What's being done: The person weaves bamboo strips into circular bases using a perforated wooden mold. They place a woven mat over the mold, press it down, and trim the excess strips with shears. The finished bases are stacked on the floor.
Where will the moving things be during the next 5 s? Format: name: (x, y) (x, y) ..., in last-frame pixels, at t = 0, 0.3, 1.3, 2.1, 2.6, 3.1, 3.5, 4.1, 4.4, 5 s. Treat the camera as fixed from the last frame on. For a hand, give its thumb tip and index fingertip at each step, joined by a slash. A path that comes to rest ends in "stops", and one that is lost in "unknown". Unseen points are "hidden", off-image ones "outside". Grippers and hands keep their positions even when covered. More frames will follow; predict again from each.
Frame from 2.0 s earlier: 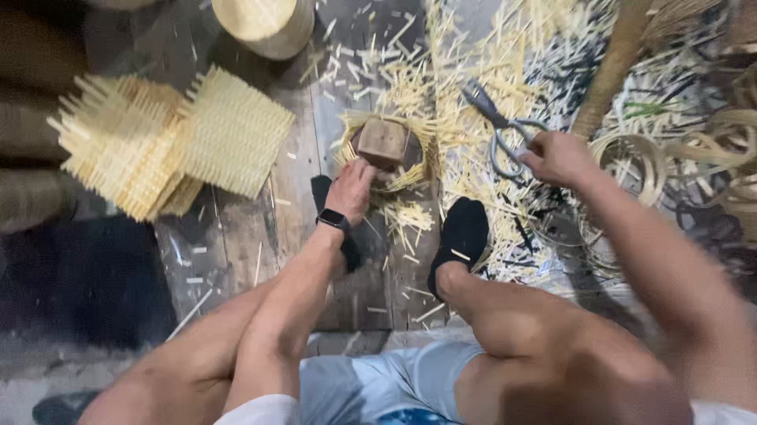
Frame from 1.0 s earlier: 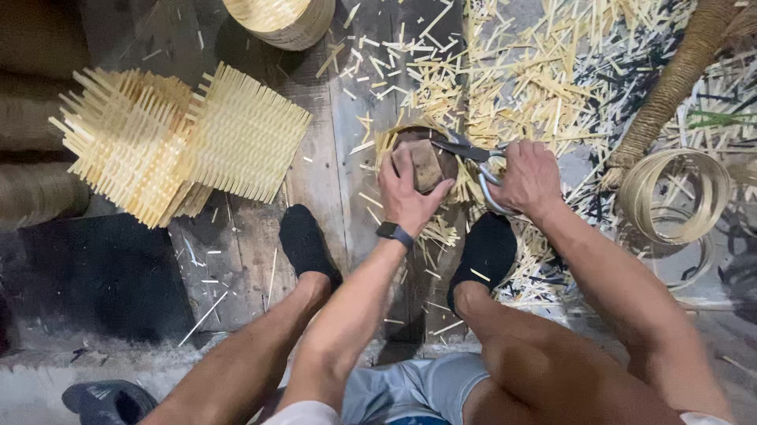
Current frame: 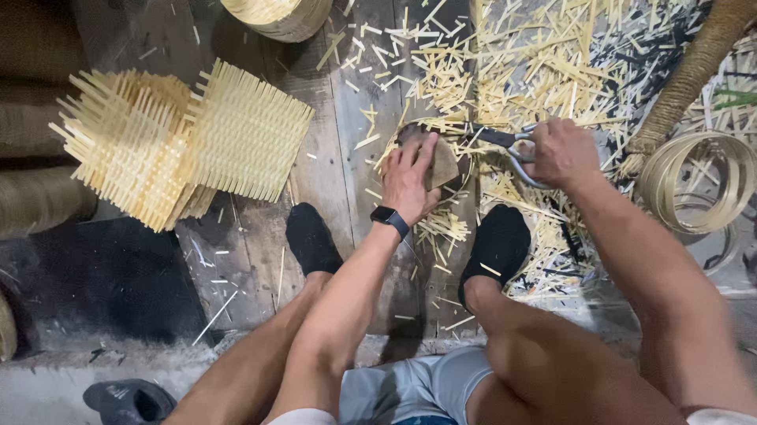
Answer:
large metal shears: (503, 139) (497, 135) (494, 138) (492, 140) (489, 138) (494, 141) (497, 140) (571, 112) stops
round perforated wooden mold: (432, 159) (438, 161) (434, 167) (429, 160) (439, 166) (428, 162) (430, 164) (434, 178) (441, 183) (442, 182)
round woven bamboo base: (432, 159) (438, 161) (433, 165) (428, 160) (437, 166) (428, 162) (429, 164) (433, 177) (439, 182) (441, 182)
left hand: (433, 192)/(432, 132) (442, 191)/(426, 136) (448, 204)/(444, 139) (448, 193)/(437, 134) (437, 195)/(448, 135) (450, 193)/(446, 144) (438, 202)/(451, 154) (418, 145)/(412, 136) (421, 154)/(416, 144) (407, 196)/(401, 197)
right hand: (512, 151)/(536, 144) (511, 151)/(537, 140) (515, 158)/(550, 145) (518, 155)/(540, 143) (522, 150)/(541, 141) (518, 149)/(538, 147) (517, 141)/(535, 134) (491, 158)/(498, 147) (475, 157)/(482, 158) (483, 189)/(486, 192)

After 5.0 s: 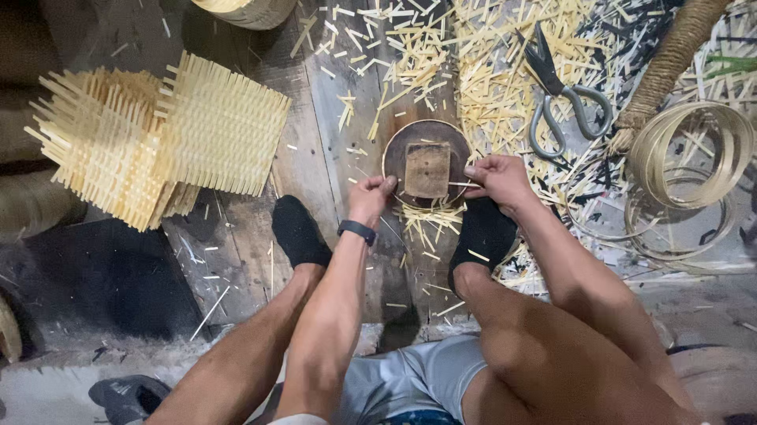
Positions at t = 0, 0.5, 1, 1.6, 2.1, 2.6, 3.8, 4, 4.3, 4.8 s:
round perforated wooden mold: (427, 164) (425, 153) (437, 160) (530, 129) (539, 133) (534, 131) (399, 138) (397, 141) hidden hidden
round woven bamboo base: (427, 164) (425, 153) (426, 148) (392, 143) (393, 125) outside outside stops
pale woven bamboo mat: (225, 126) (225, 126) (225, 126) (225, 126) (225, 126) (225, 126) (225, 126) (220, 119) (341, 120) (399, 138)
left hand: (392, 180)/(388, 181) (406, 183)/(412, 186) (418, 180)/(402, 157) (353, 164)/(363, 162) (365, 165)/(384, 155) (237, 2)/outside (256, 156)/(220, 174) (223, 164)/(224, 165) (307, 161)/(306, 157) (351, 146)/(349, 144)
right hand: (467, 169)/(471, 172) (458, 170)/(465, 172) (445, 172)/(463, 150) (517, 138)/(570, 105) (519, 140)/(567, 105) (517, 143)/(566, 108) (430, 152)/(432, 156) (444, 153)/(442, 157) (476, 118)/(457, 125) (441, 138)/(446, 127)

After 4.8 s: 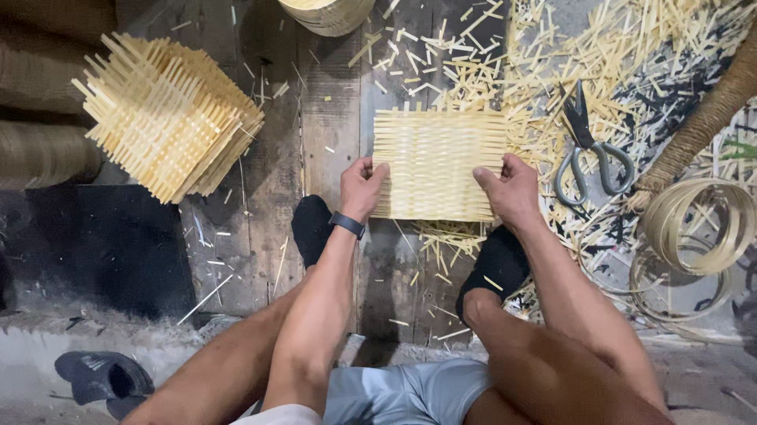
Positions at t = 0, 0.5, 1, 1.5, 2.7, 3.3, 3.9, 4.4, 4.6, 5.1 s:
bundle of bamboo hoops: (700, 227) (700, 227) (700, 227) (712, 201) (674, 193) stops
thin bamboo hoop: hidden hidden hidden hidden (605, 285) (503, 262) (466, 202) (446, 169) stops
left hand: (385, 165)/(382, 163) (379, 169)/(378, 161) (347, 161)/(333, 150) (350, 163)/(335, 149) (548, 201)/(559, 217) (471, 150)/(469, 206) (424, 130)/(409, 151) (399, 154)/(398, 147) stops
right hand: (477, 172)/(482, 163) (481, 170)/(502, 158) outside (704, 238)/(710, 241) (625, 228)/(653, 222) (492, 209)/(511, 178) (523, 152)/(533, 186) (491, 160)/(498, 154) stops

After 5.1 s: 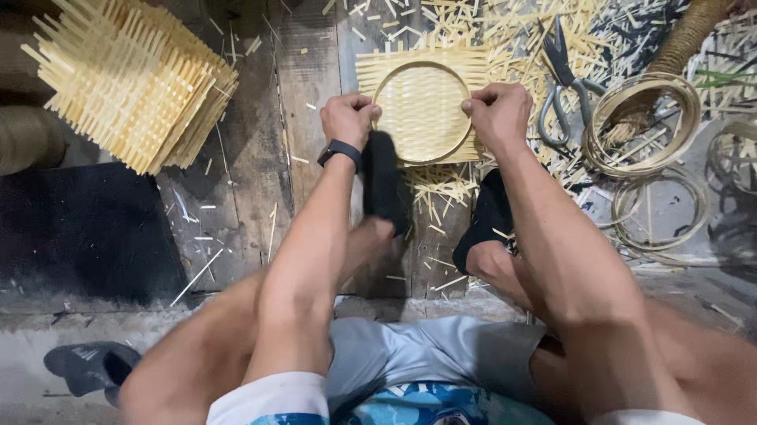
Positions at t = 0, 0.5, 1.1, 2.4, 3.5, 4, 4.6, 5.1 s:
large metal shears: (565, 79) (565, 79) (565, 79) (565, 79) (561, 120) (521, 125) (498, 109) (513, 109)
round perforated wooden mold: hidden hidden hidden hidden (450, 97) (446, 110) (452, 120) (448, 118)
pale woven bamboo mat: (422, 109) (422, 109) (437, 101) (421, 111) (451, 98) (446, 111) (451, 121) (449, 118)
left hand: (375, 107)/(368, 100) (377, 111)/(371, 105) (421, 56)/(421, 48) (418, 79)/(414, 61) (455, 127)/(454, 74) (448, 143)/(436, 80) (435, 152)/(459, 96) (461, 154)/(436, 85)
right hand: (465, 99)/(473, 93) (463, 110)/(470, 106) (421, 149)/(421, 170) (601, 40)/(609, 47) (536, 137)/(556, 140) (514, 146)/(546, 131) (524, 133)/(544, 121) (531, 121)/(546, 112)

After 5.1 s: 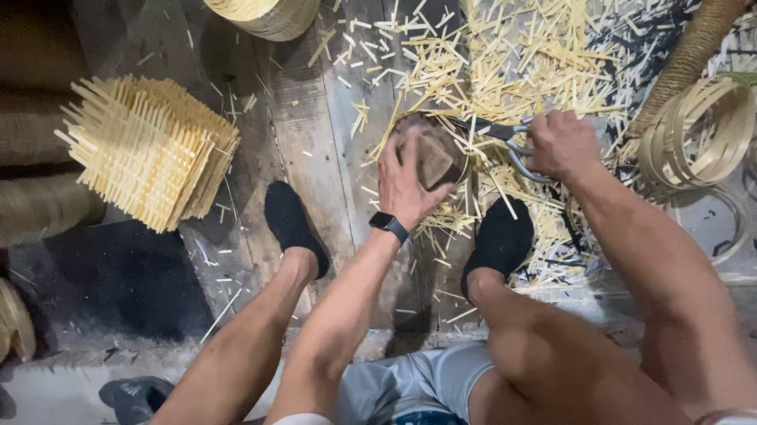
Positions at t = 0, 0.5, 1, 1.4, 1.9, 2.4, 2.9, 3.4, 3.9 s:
large metal shears: (502, 132) (482, 132) (479, 136) (476, 133) (485, 132) (487, 129) (480, 127) (552, 101) (548, 97)
left hand: (446, 189)/(411, 128) (422, 193)/(433, 132) (426, 183)/(410, 127) (409, 186)/(429, 129) (448, 173)/(401, 128) (435, 178)/(403, 120) (442, 190)/(445, 129) (389, 123)/(377, 115) (418, 135)/(411, 128)
right hand: (519, 144)/(534, 133) (498, 152)/(529, 127) (507, 143)/(526, 135) (496, 145)/(525, 133) (506, 146)/(523, 139) (500, 146)/(526, 129) (500, 142)/(533, 127) (545, 132)/(581, 113) (471, 145)/(477, 147)

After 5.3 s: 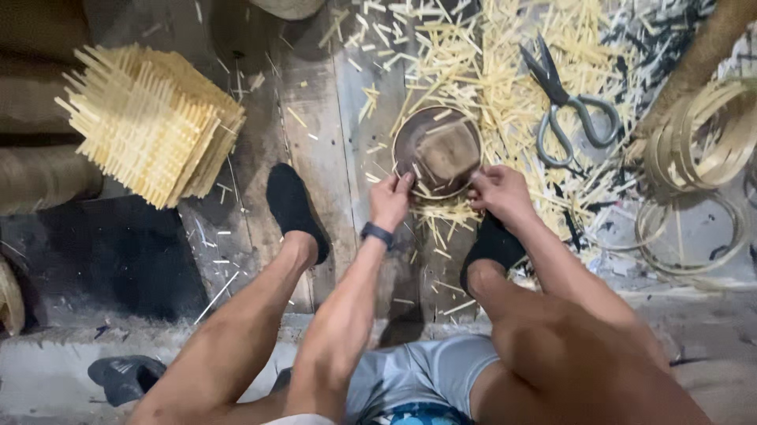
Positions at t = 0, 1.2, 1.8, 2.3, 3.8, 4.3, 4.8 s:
round perforated wooden mold: (439, 151) (528, 155) (526, 153) (433, 140) (426, 140) hidden hidden
pale woven bamboo mat: (438, 152) (420, 108) outside outside hidden hidden hidden
woven bamboo mat with long ends: (143, 125) (143, 125) (143, 125) (143, 125) (223, 124) (359, 116) (424, 134)
left hand: (409, 171)/(410, 180) (407, 167)/(424, 142) outside (397, 131)/(398, 128) (198, 163)/(191, 166) (288, 134)/(286, 138) (382, 142)/(362, 126)
right hand: (472, 171)/(475, 170) (541, 165)/(555, 142) (535, 160)/(559, 135) (476, 127)/(456, 130) (479, 168)/(473, 173) (495, 129)/(477, 129) (467, 141)/(474, 133)

